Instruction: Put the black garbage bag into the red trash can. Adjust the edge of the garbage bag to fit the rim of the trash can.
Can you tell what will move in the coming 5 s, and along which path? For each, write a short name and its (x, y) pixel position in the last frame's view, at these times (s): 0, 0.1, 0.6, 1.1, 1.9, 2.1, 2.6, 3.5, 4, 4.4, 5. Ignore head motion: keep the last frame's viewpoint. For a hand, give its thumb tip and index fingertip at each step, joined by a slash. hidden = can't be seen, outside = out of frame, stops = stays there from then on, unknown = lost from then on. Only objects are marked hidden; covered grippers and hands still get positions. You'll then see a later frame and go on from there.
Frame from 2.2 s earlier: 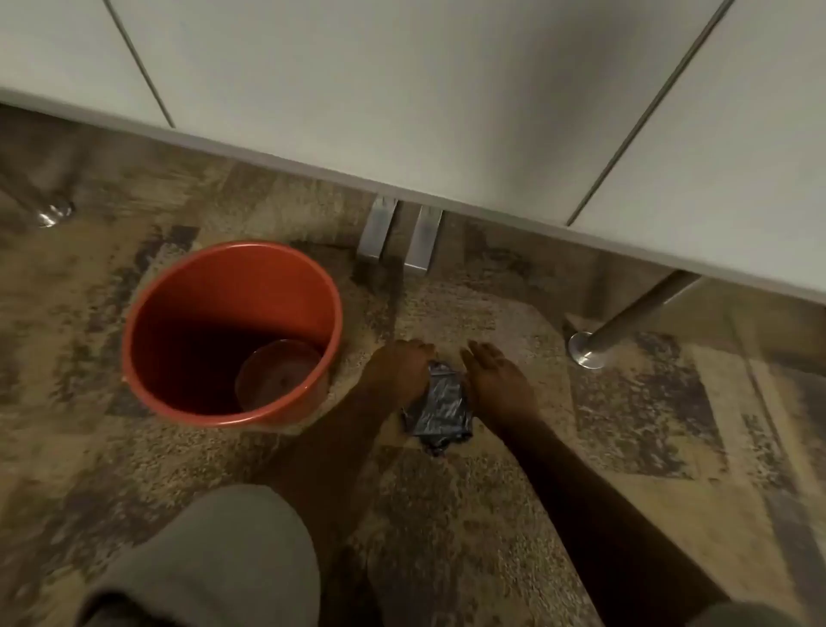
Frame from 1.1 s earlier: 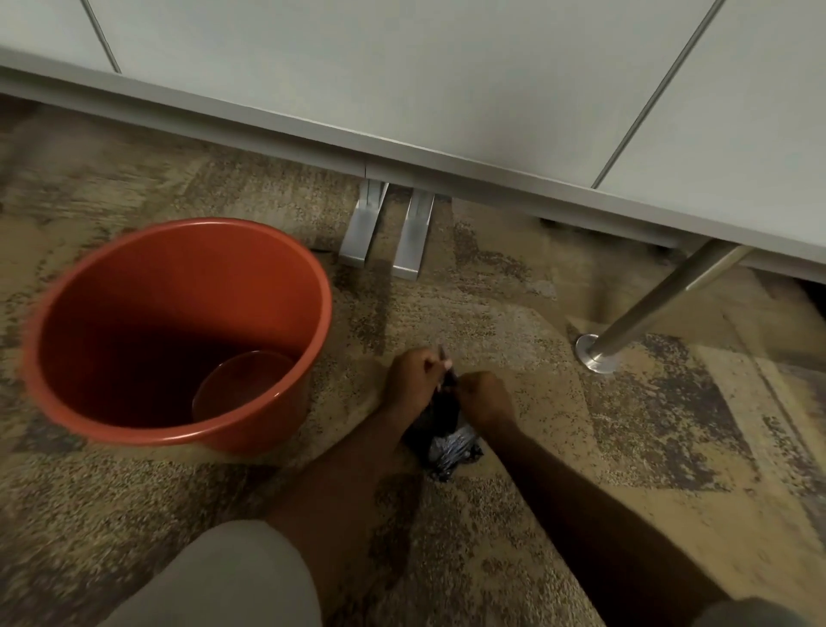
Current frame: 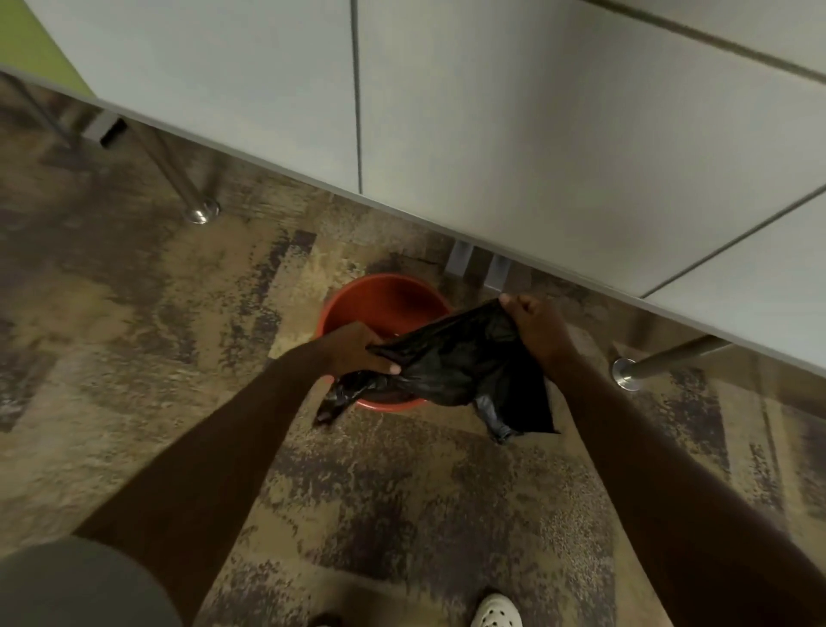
black garbage bag: (454, 365) (441, 364) (408, 314) (391, 324) (288, 174) (244, 177) (378, 306) (431, 283) (419, 338) (399, 351) (389, 329)
left hand: (395, 371)/(391, 371) (362, 368)/(359, 365) (365, 279)/(363, 285) (334, 289)/(333, 288) (184, 87)/(206, 80) (250, 257)/(254, 263) (341, 241)/(354, 244) (367, 201)/(376, 201) (375, 264)/(388, 265) (333, 291)/(336, 302) (333, 293)/(331, 312)
right hand: (501, 295)/(503, 322) (491, 293)/(493, 319) (360, 308)/(363, 294) (441, 315)/(430, 322) (395, 154)/(378, 134) (333, 272)/(326, 266) (466, 274)/(456, 247) (439, 372)/(435, 364) (389, 291)/(377, 291) (379, 310)/(369, 310) (419, 271)/(420, 281)

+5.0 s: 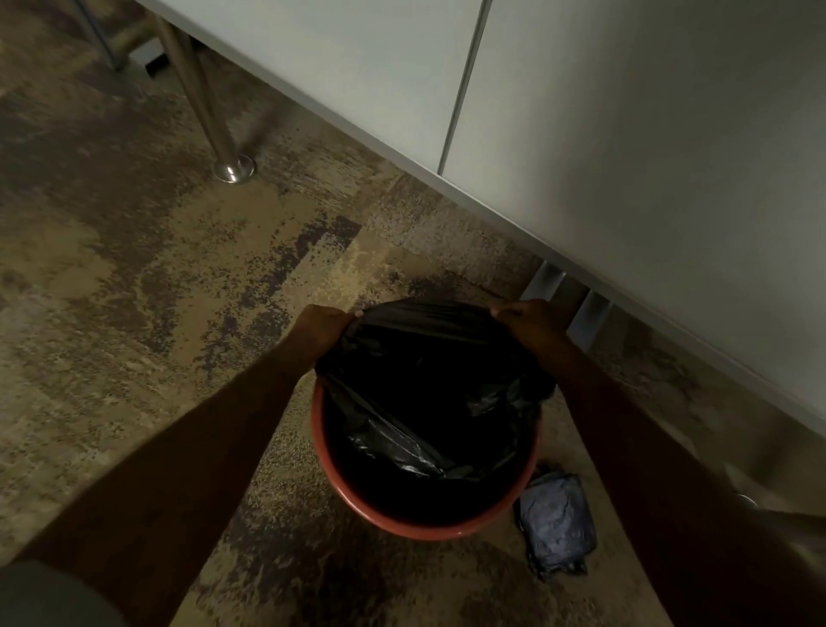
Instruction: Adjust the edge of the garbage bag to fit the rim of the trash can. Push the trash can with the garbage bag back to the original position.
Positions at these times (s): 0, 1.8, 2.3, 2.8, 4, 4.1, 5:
black garbage bag: (430, 388) (437, 476) (429, 447) (418, 425) (428, 422) (425, 421) (429, 414)
left hand: (360, 312)/(351, 339) (306, 446)/(312, 480) (294, 387)/(306, 394) (334, 316)/(335, 333) unknown

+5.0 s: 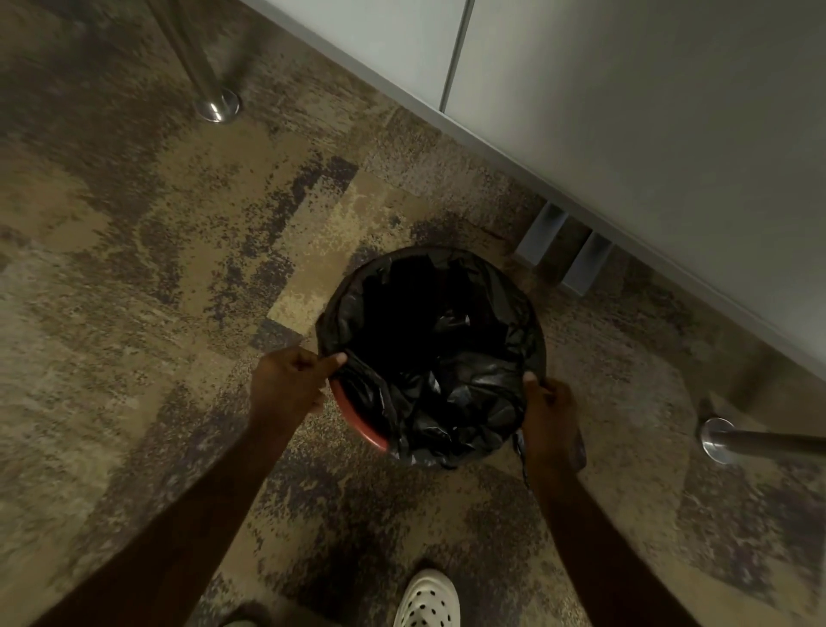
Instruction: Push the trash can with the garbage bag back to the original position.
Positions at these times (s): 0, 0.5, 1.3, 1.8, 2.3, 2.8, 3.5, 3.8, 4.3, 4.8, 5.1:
red plastic trash can: (432, 356) (432, 356) (432, 356) (432, 356) (432, 356) (432, 356) (431, 358) (405, 354) (146, 282) outside outside
black garbage bag: (434, 356) (428, 353) (427, 349) (426, 357) (428, 353) (428, 356) (431, 358) (404, 353) (159, 284) outside (13, 66)
left hand: (341, 354)/(323, 374) (315, 392)/(332, 381) (448, 468)/(447, 412) (402, 451)/(409, 456) (429, 340)/(438, 333) (400, 322)/(414, 332) (335, 336)/(332, 335) (292, 334)/(292, 336) outside outside outside
right hand: (530, 374)/(531, 380) (527, 411)/(508, 401) (425, 364)/(409, 361) unknown

